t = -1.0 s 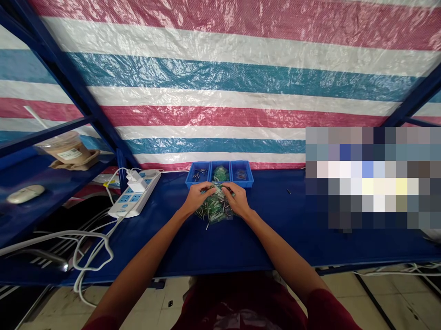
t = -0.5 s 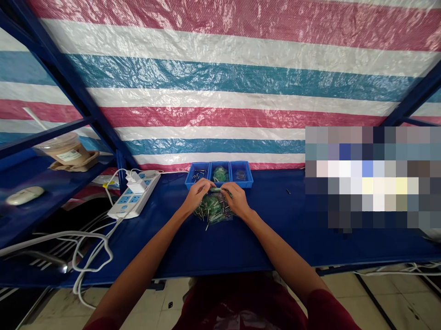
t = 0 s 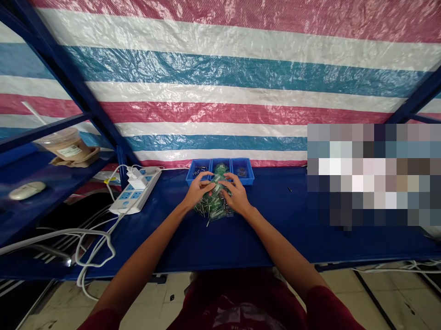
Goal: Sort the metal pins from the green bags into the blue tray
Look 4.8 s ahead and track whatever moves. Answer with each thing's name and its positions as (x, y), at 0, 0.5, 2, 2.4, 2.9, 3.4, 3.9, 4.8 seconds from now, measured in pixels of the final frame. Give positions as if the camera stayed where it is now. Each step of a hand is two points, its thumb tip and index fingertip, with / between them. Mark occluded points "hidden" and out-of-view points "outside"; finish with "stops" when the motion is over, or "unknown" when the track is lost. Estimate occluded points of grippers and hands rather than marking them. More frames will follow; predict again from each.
small green plastic bag: (218, 182) (218, 183) (220, 171) (220, 171) (220, 171) hidden hidden hidden
thin metal pin: (208, 222) (208, 222) (208, 222) (208, 222) (208, 223) (220, 183) stops
left hand: (216, 184)/(214, 176) (213, 181)/(211, 180) (213, 203)/(213, 196) (213, 193)/(210, 191) (211, 183)/(209, 186) (213, 183)/(212, 185) (216, 186)/(216, 183) (215, 185)/(213, 189)
right hand: (223, 188)/(218, 183) (228, 184)/(220, 179) (228, 184)/(228, 187) (216, 217)/(213, 216) (209, 224)/(207, 226) (224, 185)/(222, 185) stops

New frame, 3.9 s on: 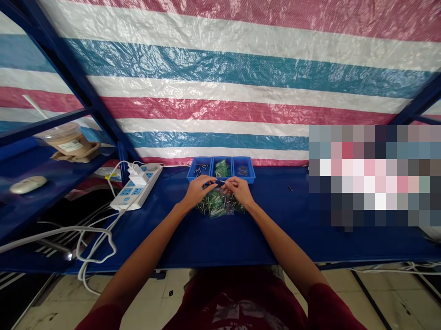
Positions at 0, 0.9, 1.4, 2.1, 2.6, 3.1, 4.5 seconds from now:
right hand: (225, 182)/(225, 184) (224, 183)/(224, 183) (225, 182)/(225, 184) (226, 180)/(226, 185) (224, 183)/(223, 183) (223, 184)/(221, 187) (219, 187)/(218, 189)

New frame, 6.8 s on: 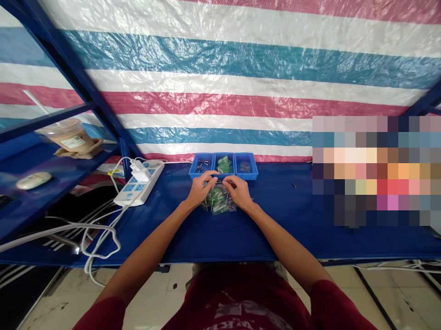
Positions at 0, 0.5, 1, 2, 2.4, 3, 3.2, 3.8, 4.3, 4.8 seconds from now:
thin metal pin: (220, 181) (221, 178) (222, 175) (209, 175) (205, 167) hidden hidden hidden hidden hidden
small green plastic bag: hidden hidden hidden hidden hidden (219, 191) (219, 191) (220, 189) (222, 181) (221, 181)
left hand: (217, 178)/(219, 175) (219, 178)/(218, 179) (216, 176)/(220, 176) (213, 172)/(210, 180) (205, 167)/(207, 168) (213, 174)/(214, 176) (213, 174)/(214, 176) (212, 174)/(214, 176) (218, 179)/(219, 173) (218, 180)/(216, 181)
right hand: (224, 182)/(223, 184) (226, 179)/(225, 183) (230, 177)/(226, 176) (228, 178)/(223, 179) (228, 178)/(224, 179) (216, 194)/(217, 187) (217, 193)/(217, 187) (223, 184)/(221, 185) (229, 176)/(226, 178) (225, 179)/(223, 176)

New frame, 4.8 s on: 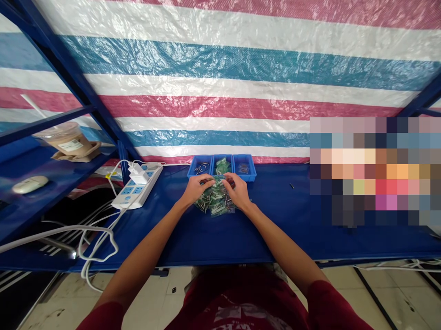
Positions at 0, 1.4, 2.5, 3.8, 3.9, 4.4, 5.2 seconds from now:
right hand: (223, 180)/(222, 178) (223, 180)/(222, 183) (221, 182)/(224, 188) (221, 182)/(228, 190) (221, 182)/(228, 190) (221, 182)/(229, 191) (226, 181)/(222, 182)

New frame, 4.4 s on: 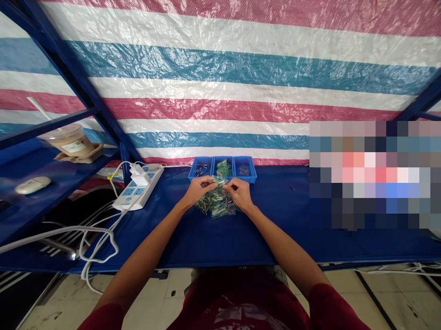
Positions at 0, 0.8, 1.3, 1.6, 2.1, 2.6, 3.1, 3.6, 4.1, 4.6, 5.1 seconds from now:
small green plastic bag: (220, 185) (221, 184) (220, 183) (220, 182) (218, 183) (219, 181) (220, 185) (220, 179) (220, 182) (222, 168) (222, 168)
left hand: (218, 185)/(214, 188) (218, 184)/(219, 186) (219, 184)/(216, 192) (217, 183)/(215, 183) (215, 180)/(218, 181) (216, 181)/(216, 172) (218, 186)/(220, 182) (216, 181)/(213, 171) (216, 182)/(216, 178) (204, 172)/(206, 170) (216, 186)/(217, 186)
right hand: (222, 184)/(230, 192) (227, 182)/(223, 183) (223, 184)/(223, 189) (228, 182)/(221, 178) (225, 184)/(221, 184) (226, 185)/(219, 179) (224, 184)/(223, 186) (225, 185)/(220, 180) (223, 184)/(221, 183) (230, 175)/(228, 170) (231, 185)/(230, 187)

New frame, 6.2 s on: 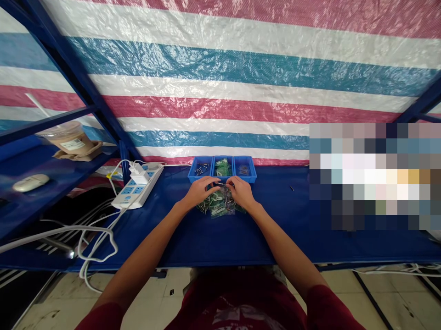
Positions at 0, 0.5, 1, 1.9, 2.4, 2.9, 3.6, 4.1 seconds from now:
thin metal pin: (224, 185) (218, 182) (220, 182) (219, 182) (220, 183) (218, 183) (219, 180) (213, 180)
left hand: (220, 187)/(221, 183) (214, 180)/(214, 183) (217, 183)/(215, 183) (216, 182)/(214, 187) (217, 183)/(215, 181) (215, 181)/(212, 189) (216, 181)/(216, 178) (213, 176)/(215, 176)

